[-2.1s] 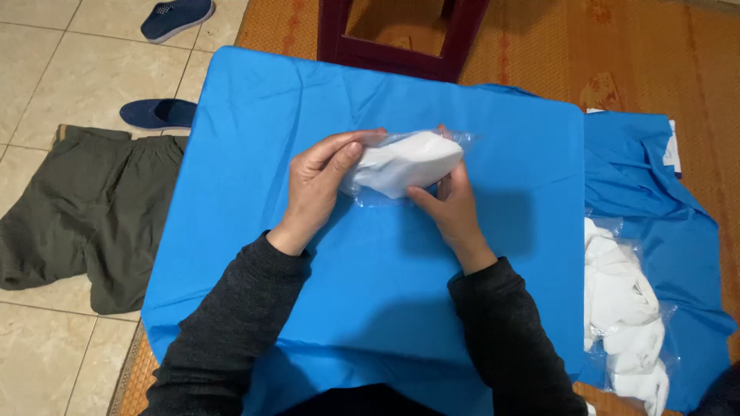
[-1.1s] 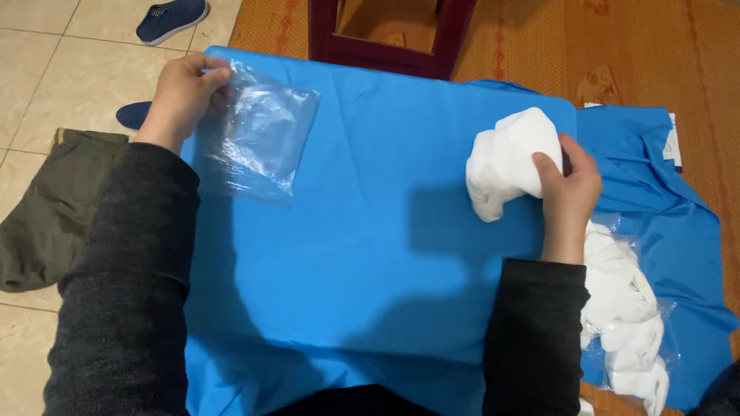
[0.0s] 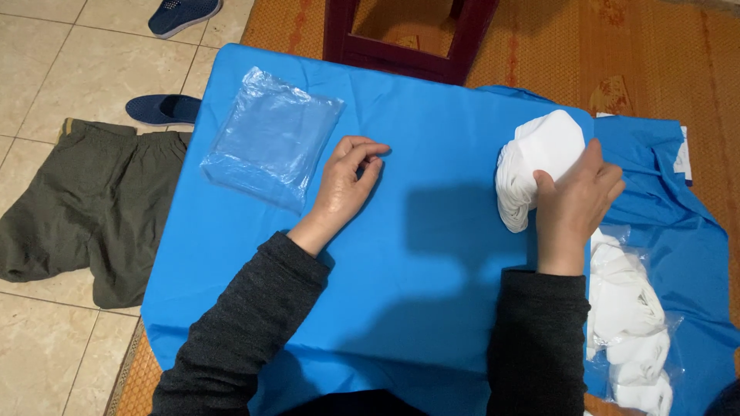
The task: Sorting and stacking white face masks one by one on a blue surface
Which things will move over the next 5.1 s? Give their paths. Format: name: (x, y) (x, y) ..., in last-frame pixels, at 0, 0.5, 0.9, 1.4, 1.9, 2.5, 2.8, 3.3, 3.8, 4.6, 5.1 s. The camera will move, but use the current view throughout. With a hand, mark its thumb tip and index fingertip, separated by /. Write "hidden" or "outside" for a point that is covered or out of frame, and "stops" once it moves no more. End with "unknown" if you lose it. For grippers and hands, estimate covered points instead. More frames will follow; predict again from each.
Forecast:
white face mask: hidden (553, 142) (554, 144) (474, 155) (435, 158) (428, 163) (429, 164) (429, 164) (429, 164) (429, 164) hidden
white face mask: hidden hidden hidden hidden hidden hidden hidden (554, 148) (555, 147) (523, 147) (439, 157)
left hand: (380, 160)/(388, 148) (373, 156)/(381, 142) (374, 158)/(383, 145) (395, 170)/(388, 127) (371, 164)/(383, 149) (367, 168)/(382, 157) (375, 173)/(382, 156) (382, 172)/(382, 151) (380, 171)/(381, 151) (390, 168)/(387, 140) (378, 167)/(383, 139)
right hand: (537, 179)/(593, 145) (551, 177)/(585, 140) (552, 179)/(587, 142) (506, 170)/(508, 166) (467, 176)/(480, 142) (458, 182)/(454, 163) (474, 177)/(476, 159) (547, 177)/(595, 157) (544, 182)/(593, 155) (561, 169)/(568, 162) (476, 172)/(486, 144)

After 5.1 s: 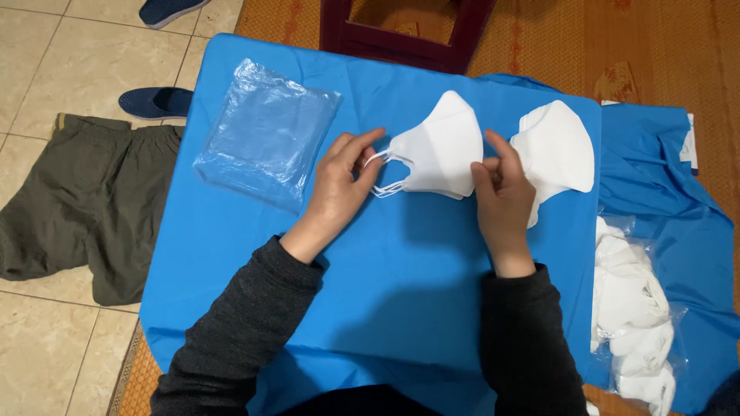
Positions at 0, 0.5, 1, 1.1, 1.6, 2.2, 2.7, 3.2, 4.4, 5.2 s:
white face mask: hidden hidden hidden hidden (560, 140) (560, 141) (440, 147) (435, 155) (435, 158) hidden
white face mask: hidden hidden hidden hidden hidden hidden hidden hidden (560, 141) (472, 149)
left hand: (379, 161)/(383, 131) (370, 164)/(383, 148) (378, 166)/(381, 147) (380, 166)/(381, 146) (382, 164)/(381, 138) (382, 161)/(382, 138) (393, 167)/(390, 125) (375, 167)/(385, 152) (386, 165)/(382, 142) (403, 181)/(391, 121)
right hand: (480, 164)/(490, 135) (467, 173)/(458, 156) (491, 167)/(490, 145) (536, 156)/(538, 137) (562, 171)/(601, 149) (597, 157)/(598, 153) (476, 171)/(486, 138) (472, 166)/(471, 139) (559, 172)/(603, 150) (519, 168)/(525, 158)

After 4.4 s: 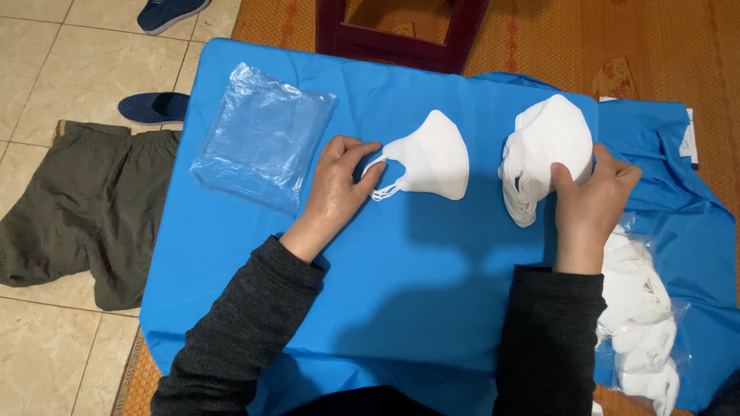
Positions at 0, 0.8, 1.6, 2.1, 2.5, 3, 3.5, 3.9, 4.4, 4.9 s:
white face mask: (556, 138) (468, 148) (430, 155) (428, 155) (429, 157) (429, 157) (429, 157) (429, 157) hidden hidden
white face mask: hidden hidden hidden hidden (553, 142) (553, 142) (554, 140) (554, 139) (457, 146) (433, 152)
left hand: (382, 165)/(378, 142) (399, 180)/(385, 121) (372, 169)/(378, 151) (379, 171)/(376, 149) (380, 165)/(374, 138) (378, 165)/(374, 140) (377, 165)/(375, 141) (378, 165)/(376, 141) (407, 196)/(390, 129) (377, 165)/(383, 143)
right hand: (556, 169)/(600, 146) (515, 165)/(520, 155) (464, 168)/(460, 145) (468, 169)/(467, 144) (571, 166)/(617, 138) (563, 168)/(595, 150) (563, 170)/(595, 135) (586, 157)/(591, 153) (491, 170)/(499, 147) (470, 167)/(472, 139)

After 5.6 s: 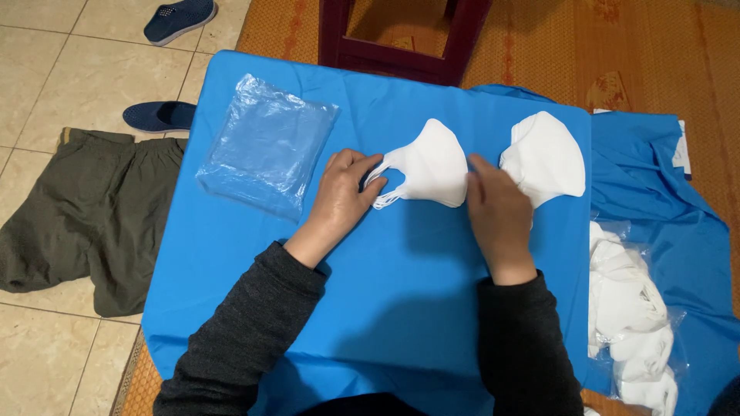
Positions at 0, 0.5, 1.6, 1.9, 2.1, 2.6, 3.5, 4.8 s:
white face mask: hidden (550, 152) (479, 152) (442, 152) (435, 158) (430, 163) stops
left hand: (382, 179)/(380, 158) (383, 172)/(377, 147) (397, 186)/(387, 129) (377, 167)/(376, 134) (377, 171)/(383, 145) (374, 177)/(383, 161) (378, 165)/(377, 147) (378, 167)/(379, 149)
right hand: (473, 176)/(471, 158) (556, 175)/(605, 159) (521, 169)/(527, 160) (478, 175)/(488, 144) (475, 174)/(478, 148) (464, 181)/(454, 163) (556, 177)/(602, 160) (553, 180)/(590, 148)

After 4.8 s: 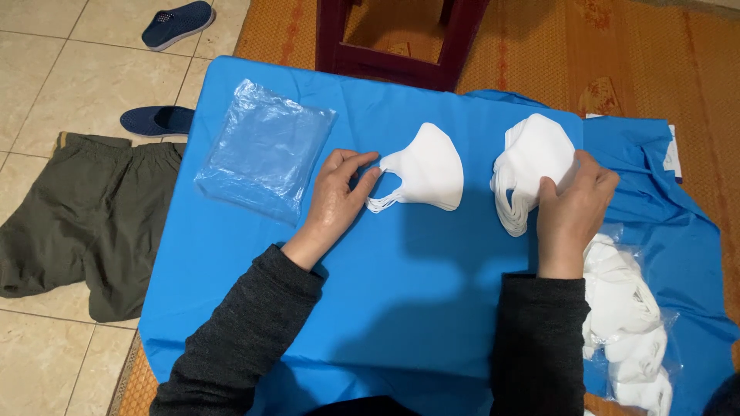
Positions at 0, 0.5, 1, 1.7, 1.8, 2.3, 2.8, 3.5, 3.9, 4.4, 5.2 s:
white face mask: (541, 155) (539, 158) (495, 158) (433, 163) (431, 165) (425, 168) (428, 169) (428, 169) (428, 169) hidden hidden
white face mask: hidden hidden hidden hidden hidden hidden (536, 157) (542, 155) (530, 147) (434, 161) (426, 167)
left hand: (376, 171)/(377, 153) (377, 171)/(376, 152) (391, 186)/(382, 135) (375, 175)/(381, 152) (376, 177)/(381, 156) (372, 185)/(380, 168) (383, 183)/(376, 160) (381, 181)/(376, 154) (390, 181)/(384, 150) (376, 175)/(374, 141) (375, 185)/(380, 166)
right hand: (548, 184)/(583, 152) (561, 177)/(574, 165) (526, 173)/(526, 174) (467, 177)/(473, 151) (465, 178)/(468, 153) (458, 182)/(449, 169) (543, 173)/(565, 149) (547, 182)/(583, 156) (567, 172)/(568, 165) (470, 180)/(478, 149) (459, 185)/(451, 168)

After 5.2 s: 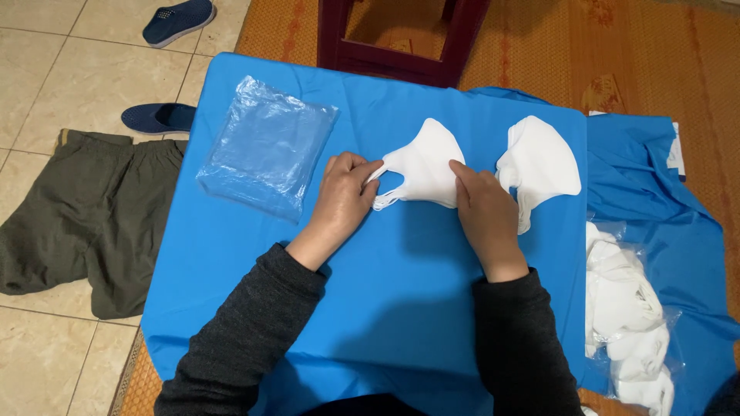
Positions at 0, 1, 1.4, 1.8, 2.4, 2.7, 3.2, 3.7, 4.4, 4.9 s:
white face mask: hidden (542, 156) (540, 157) (541, 152) (494, 152) (444, 153) (430, 163) stops
left hand: (376, 182)/(381, 163) (381, 177)/(378, 154) (381, 178)/(379, 155) (381, 177)/(378, 155) (392, 182)/(381, 134) (392, 188)/(382, 139) (374, 180)/(382, 159) (380, 179)/(383, 160) (383, 176)/(380, 151) (383, 177)/(380, 152)
right hand: (460, 182)/(452, 165) (548, 177)/(583, 160) (567, 176)/(575, 169) (580, 171)/(581, 161) (533, 168)/(534, 161) (481, 176)/(490, 146) (461, 178)/(454, 159) (482, 176)/(480, 155) (541, 180)/(584, 156) (570, 172)/(577, 166)

